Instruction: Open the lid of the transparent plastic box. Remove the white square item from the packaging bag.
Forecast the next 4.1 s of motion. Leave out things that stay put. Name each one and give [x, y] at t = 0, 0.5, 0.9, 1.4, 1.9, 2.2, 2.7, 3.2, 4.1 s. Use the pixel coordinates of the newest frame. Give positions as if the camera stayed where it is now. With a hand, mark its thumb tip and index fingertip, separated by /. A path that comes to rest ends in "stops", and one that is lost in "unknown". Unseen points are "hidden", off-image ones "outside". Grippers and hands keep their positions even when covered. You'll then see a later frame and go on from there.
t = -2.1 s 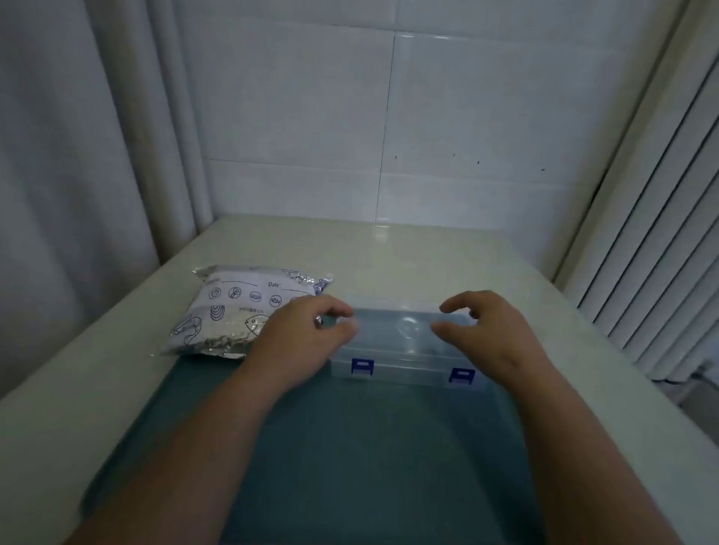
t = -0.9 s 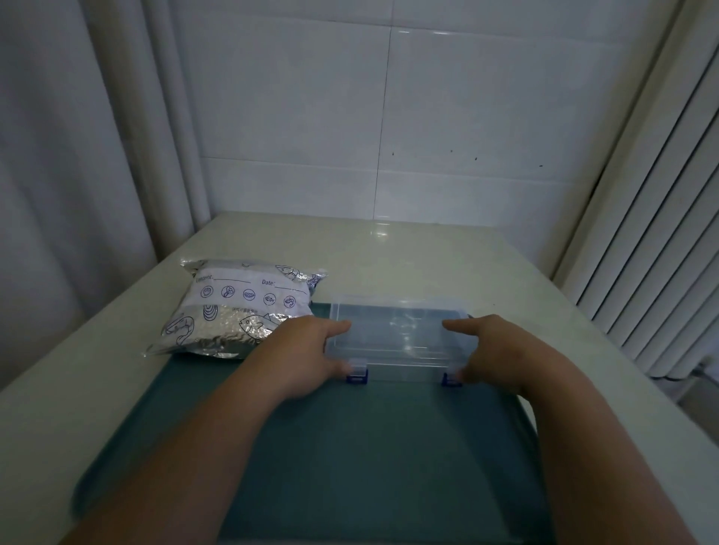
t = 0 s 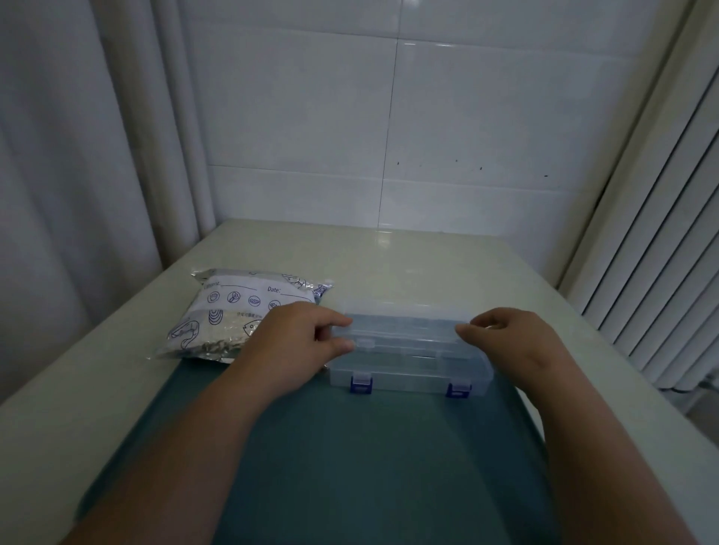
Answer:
silver foil zip bag: [238, 314] [238, 314] [238, 314] [238, 314] [238, 314] [238, 314] [254, 321] [255, 320] [326, 264]
left hand: [353, 337]/[354, 313] [337, 301]/[338, 280] [327, 333]/[339, 257] [336, 340]/[340, 260] [362, 351]/[361, 346] [366, 373]/[364, 374] [280, 289]/[271, 272] [255, 298]/[210, 289] [310, 277]/[265, 223]
right hand: [457, 322]/[467, 324] [483, 284]/[482, 293] [476, 297]/[503, 240] [459, 306]/[470, 256] [415, 349]/[415, 352] [433, 383]/[424, 379] [410, 346]/[404, 350] [374, 317]/[367, 316] [434, 262]/[436, 250]

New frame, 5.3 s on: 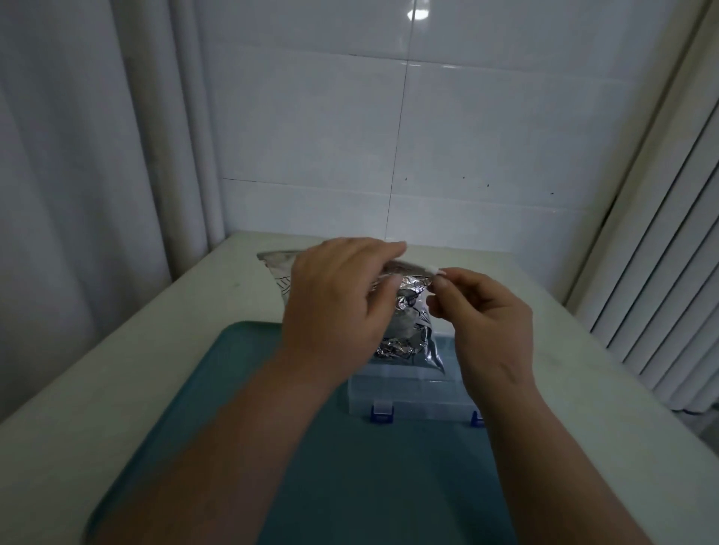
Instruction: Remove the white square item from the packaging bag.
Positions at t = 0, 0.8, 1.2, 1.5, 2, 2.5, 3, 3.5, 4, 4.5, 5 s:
silver foil zip bag: [376, 309] [370, 312] [363, 310] [359, 306] [333, 304] [293, 320] [271, 316] [266, 317] [269, 319] [274, 315] [264, 300]
left hand: [395, 272]/[399, 242] [294, 259]/[295, 260] [225, 243]/[264, 263] [243, 252]/[300, 291] [251, 267]/[280, 289] [238, 327]/[245, 291] [249, 312]/[251, 307] [222, 270]/[236, 275] [223, 261]/[231, 268] [239, 266]/[239, 266] [242, 300]/[237, 293]
right hand: [441, 279]/[438, 270] [468, 285]/[466, 287] [471, 284]/[463, 287] [465, 279]/[428, 309] [415, 286]/[395, 297] [342, 314]/[350, 281] [329, 311]/[352, 277] [328, 311]/[351, 285] [321, 308]/[324, 319] [313, 308]/[317, 309] [329, 311]/[353, 281]

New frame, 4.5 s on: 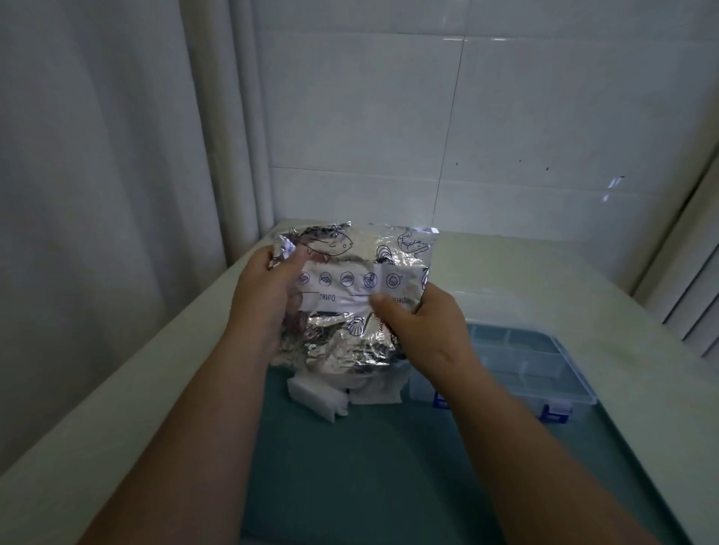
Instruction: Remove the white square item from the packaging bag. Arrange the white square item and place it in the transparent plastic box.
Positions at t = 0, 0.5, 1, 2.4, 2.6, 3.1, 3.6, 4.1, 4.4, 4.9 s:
silver foil zip bag: [351, 297] [337, 282] [341, 291] [354, 300] [355, 301] [317, 307] stops
small stack of white square pads: hidden hidden hidden [392, 369] [393, 364] [402, 322] [371, 288] [373, 294] stops
white square pad: [380, 390] [380, 390] [380, 390] [380, 390] [380, 390] [380, 390] [380, 390] [382, 410] [407, 356] [432, 325]
left hand: [303, 249]/[303, 249] [303, 283]/[297, 276] [311, 301]/[293, 280] [361, 318]/[365, 311] [360, 318]/[363, 311] [374, 320]/[394, 284] [369, 294]/[350, 301] [369, 301]/[358, 305] [367, 302]/[363, 296] [370, 297]/[373, 256]
right hand: [376, 292]/[380, 293] [392, 296]/[414, 266] [395, 313]/[386, 311] [383, 371]/[375, 337] [379, 364]/[372, 345] [411, 323]/[416, 318] [385, 390]/[385, 377] [377, 404]/[378, 385] [415, 362]/[421, 356] [421, 342]/[441, 327]

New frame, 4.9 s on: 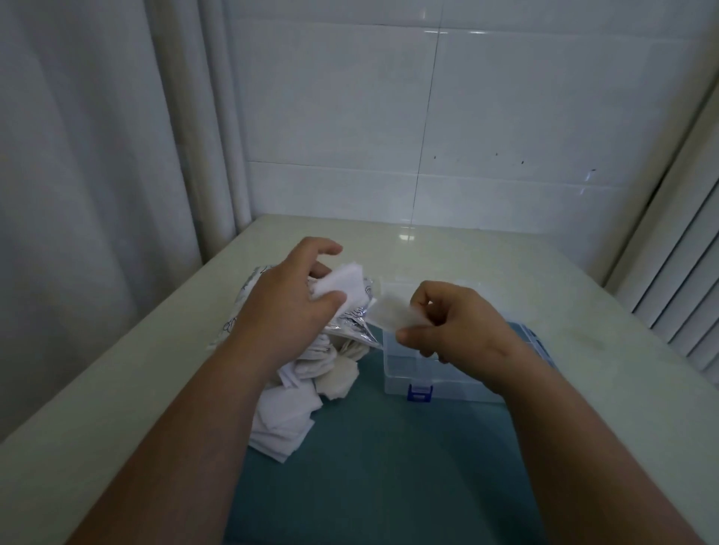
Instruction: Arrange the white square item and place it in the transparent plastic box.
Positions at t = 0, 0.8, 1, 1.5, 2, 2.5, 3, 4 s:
small stack of white square pads: [343, 289] [349, 296] [352, 296] [352, 296] [346, 289] [361, 289] [388, 301] [401, 338]
white square pad: [395, 315] [396, 300] [401, 295] [399, 302] [391, 304] [376, 304] [388, 302] [402, 338]
left hand: [342, 290]/[344, 248] [346, 299]/[354, 262] [344, 298]/[353, 261] [347, 297]/[358, 264] [337, 291]/[351, 287] [354, 300]/[352, 273] [363, 269]/[373, 270] [367, 297]/[388, 284]
right hand: [394, 334]/[414, 318] [406, 309]/[414, 286] [411, 304]/[423, 271] [405, 306]/[403, 293] [400, 311]/[408, 291] [393, 299]/[394, 295] [408, 298]/[421, 273] [398, 349]/[399, 315]

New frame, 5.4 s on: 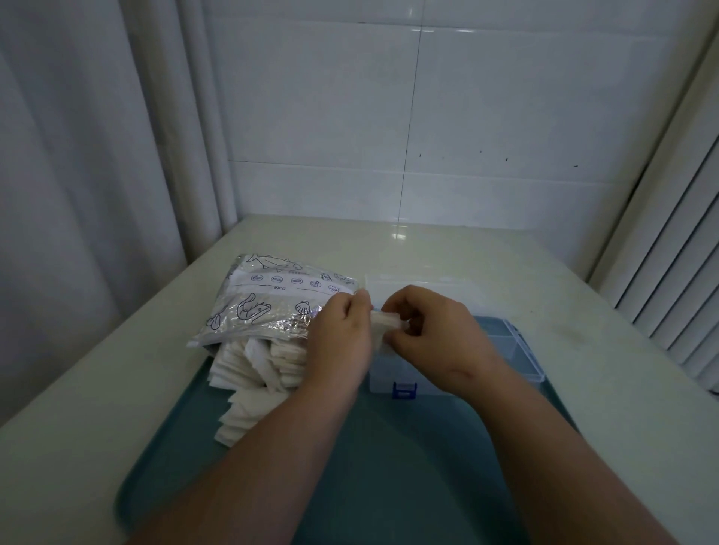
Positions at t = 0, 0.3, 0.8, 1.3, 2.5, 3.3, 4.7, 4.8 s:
small stack of white square pads: [384, 326] [385, 330] [390, 296] [388, 294] [388, 335] hidden hidden hidden
white square pad: [384, 326] [385, 330] [389, 297] [387, 297] [386, 338] hidden hidden hidden
bunch of white square pads: hidden hidden hidden hidden hidden [319, 375] [298, 368] [304, 361]
left hand: [359, 289]/[372, 307] [361, 293]/[370, 307] [369, 301]/[361, 259] [373, 286]/[377, 283] [366, 320]/[368, 320] [324, 278]/[346, 268] [288, 309]/[308, 300] [288, 309]/[308, 301]
right hand: [390, 329]/[382, 311] [384, 328]/[378, 312] [400, 302]/[410, 289] [394, 290]/[397, 291] [393, 323]/[400, 323] [367, 322]/[355, 313] [315, 393]/[317, 371] [319, 383]/[322, 364]

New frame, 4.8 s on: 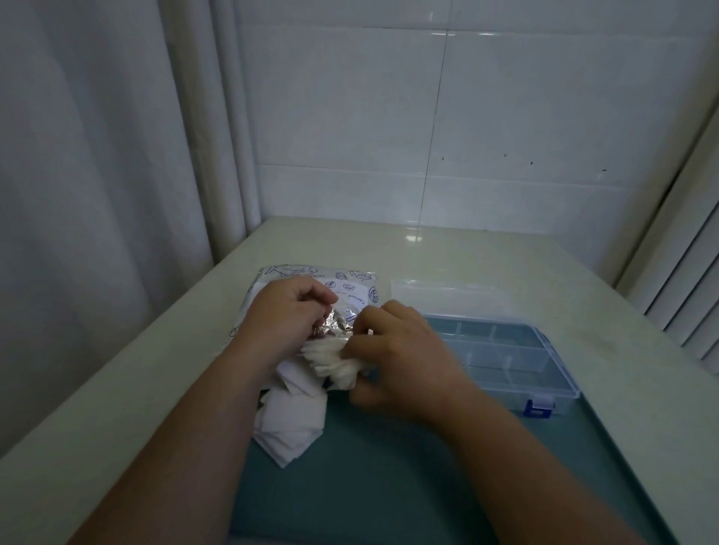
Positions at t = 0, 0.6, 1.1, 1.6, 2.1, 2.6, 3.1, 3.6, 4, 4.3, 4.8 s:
bunch of white square pads: [335, 362] [374, 335] [406, 310] [429, 308] [365, 296] stops
thick stack of white square pads: hidden hidden [360, 353] [394, 427] [394, 427] [394, 427] [395, 430] [394, 431] [394, 435] [390, 419] [415, 338]
left hand: [317, 311]/[337, 303] [322, 296]/[347, 282] [355, 282]/[374, 277] [428, 283]/[416, 273] [354, 285]/[354, 263] [354, 287]/[357, 266] stops
right hand: [349, 384]/[351, 366] [395, 338]/[390, 335] [415, 312]/[411, 307] [433, 299]/[427, 282] [395, 374]/[380, 365] [396, 439]/[349, 388] [402, 439]/[360, 387] [402, 446]/[355, 388] [400, 447]/[371, 392] [390, 429]/[362, 390] [393, 352]/[404, 338]

